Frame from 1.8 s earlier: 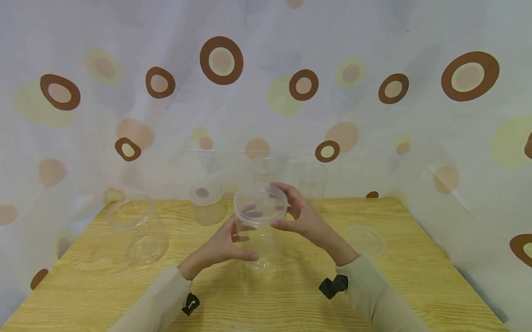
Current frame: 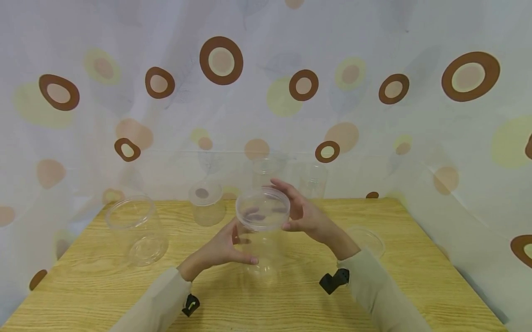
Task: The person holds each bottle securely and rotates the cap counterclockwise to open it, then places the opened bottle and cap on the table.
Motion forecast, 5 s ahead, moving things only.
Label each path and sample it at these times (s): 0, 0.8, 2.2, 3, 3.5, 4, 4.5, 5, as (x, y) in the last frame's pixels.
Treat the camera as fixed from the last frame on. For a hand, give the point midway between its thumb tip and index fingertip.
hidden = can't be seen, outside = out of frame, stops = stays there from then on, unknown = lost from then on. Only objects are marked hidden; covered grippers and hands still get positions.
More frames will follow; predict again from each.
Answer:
wide clear plastic jar: (262, 242) (260, 242) (242, 240) (208, 239) (189, 247) (180, 252) (178, 252) (174, 253)
clear round screw lid: (263, 208) (262, 207) (291, 189) (309, 210) (317, 221) (321, 232) (324, 239) (326, 241)
left hand: (264, 230) (263, 229) (246, 229) (212, 230) (192, 237) (185, 243) (182, 245) (179, 247)
right hand: (280, 200) (276, 202) (306, 185) (317, 202) (320, 215) (317, 227) (316, 233) (317, 236)

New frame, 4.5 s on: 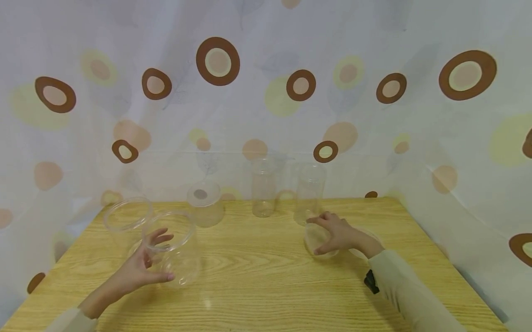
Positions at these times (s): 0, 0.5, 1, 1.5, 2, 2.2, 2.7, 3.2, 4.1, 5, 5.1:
left hand: (180, 247) (177, 249) (175, 251) (173, 253) (160, 252) (154, 249) (142, 228) (163, 199) (190, 185) (199, 194) (199, 195)
right hand: (314, 233) (315, 237) (317, 239) (318, 237) (315, 230) (312, 227) (299, 213) (275, 207) (242, 196) (227, 200) (226, 200)

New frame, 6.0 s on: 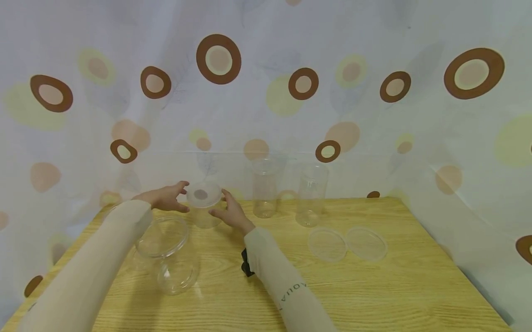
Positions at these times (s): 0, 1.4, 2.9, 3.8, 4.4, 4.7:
short clear jar with frosted lid: (205, 205) (205, 204) (240, 200) (256, 213) (259, 225) (263, 227)
left hand: (199, 195) (201, 193) (233, 188) (252, 207) (262, 221) (264, 222)
right hand: (224, 198) (222, 193) (258, 186) (274, 198) (274, 205) (274, 206)

